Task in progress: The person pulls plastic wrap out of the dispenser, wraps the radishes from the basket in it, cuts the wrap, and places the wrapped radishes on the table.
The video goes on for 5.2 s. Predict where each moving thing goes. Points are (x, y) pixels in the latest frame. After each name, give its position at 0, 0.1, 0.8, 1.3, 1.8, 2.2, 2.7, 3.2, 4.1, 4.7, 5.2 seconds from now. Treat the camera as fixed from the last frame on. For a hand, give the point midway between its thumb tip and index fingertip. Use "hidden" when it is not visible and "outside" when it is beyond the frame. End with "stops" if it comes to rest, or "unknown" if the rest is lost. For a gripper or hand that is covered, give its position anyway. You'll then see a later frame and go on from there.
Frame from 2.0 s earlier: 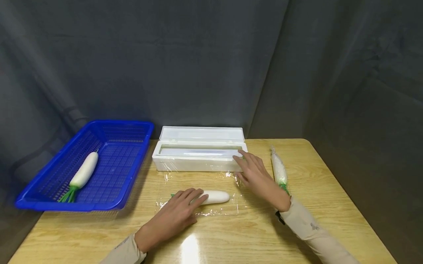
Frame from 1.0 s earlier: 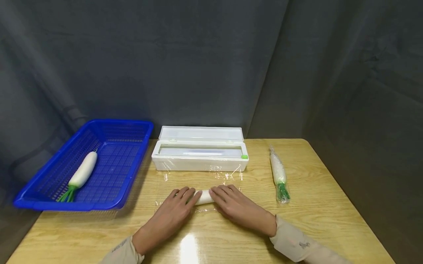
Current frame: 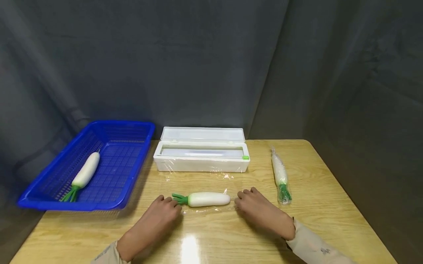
white radish with green leaves: (204, 199) (204, 199) (203, 190) (203, 189) (203, 183) (204, 180) stops
sheet of clear plastic wrap: (202, 186) (202, 187) (202, 182) (202, 182) (203, 180) (203, 178) stops
left hand: (174, 213) (175, 211) (175, 188) (175, 186) (192, 190) (194, 185) (196, 179) (200, 182) (199, 185) (198, 184) (196, 180)
right hand: (244, 210) (246, 208) (240, 187) (226, 190) (220, 187) (217, 181) stops

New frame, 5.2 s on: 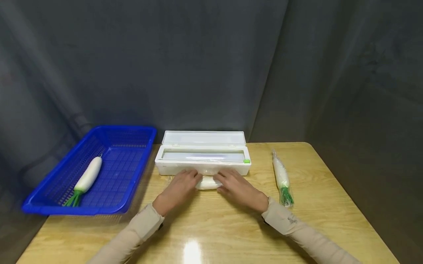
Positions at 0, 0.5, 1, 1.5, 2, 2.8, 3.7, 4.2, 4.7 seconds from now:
white radish with green leaves: (205, 183) (207, 184) (209, 187) (215, 189) stops
sheet of clear plastic wrap: (206, 180) (208, 181) (211, 184) (192, 181) stops
left hand: (198, 184) (204, 187) (211, 184) (217, 178) (224, 171) (235, 167) (247, 161) (250, 162) (246, 164)
right hand: (217, 186) (218, 186) (220, 185) (231, 173) (243, 160) stops

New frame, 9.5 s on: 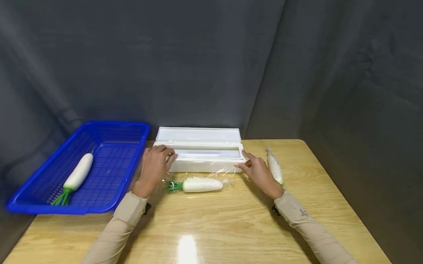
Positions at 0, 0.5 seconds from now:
left hand: (174, 156) (161, 154)

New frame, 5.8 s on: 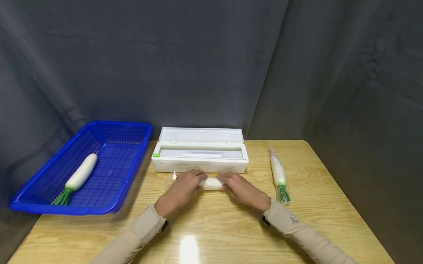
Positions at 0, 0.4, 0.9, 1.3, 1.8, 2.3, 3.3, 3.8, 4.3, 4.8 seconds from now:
left hand: (207, 185) (204, 187) (204, 192) (205, 189) (204, 185) (205, 188) (200, 191) (191, 183) (190, 180) (185, 189)
right hand: (220, 189) (220, 190) (220, 185) (216, 187) (217, 189) (222, 191) (231, 197) (231, 193) (239, 193) (228, 189)

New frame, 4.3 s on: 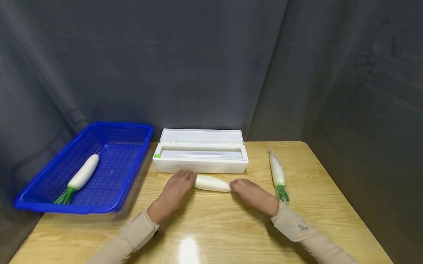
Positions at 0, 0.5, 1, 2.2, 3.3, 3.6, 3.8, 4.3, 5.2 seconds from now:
white radish with green leaves: (208, 183) (207, 186) (208, 187) (227, 191) (246, 186) (253, 182) (259, 180) (264, 179) (265, 180)
sheet of clear plastic wrap: (208, 183) (207, 186) (208, 187) (226, 193) (246, 189) (253, 186) (259, 184) (265, 183) (265, 183)
left hand: (190, 180) (186, 189) (188, 189) (218, 210) (222, 201) (213, 194) (202, 188) (157, 166) (130, 163)
right hand: (238, 193) (228, 189) (225, 188) (240, 172) (249, 162) (254, 160) (258, 157) (261, 157) (263, 162)

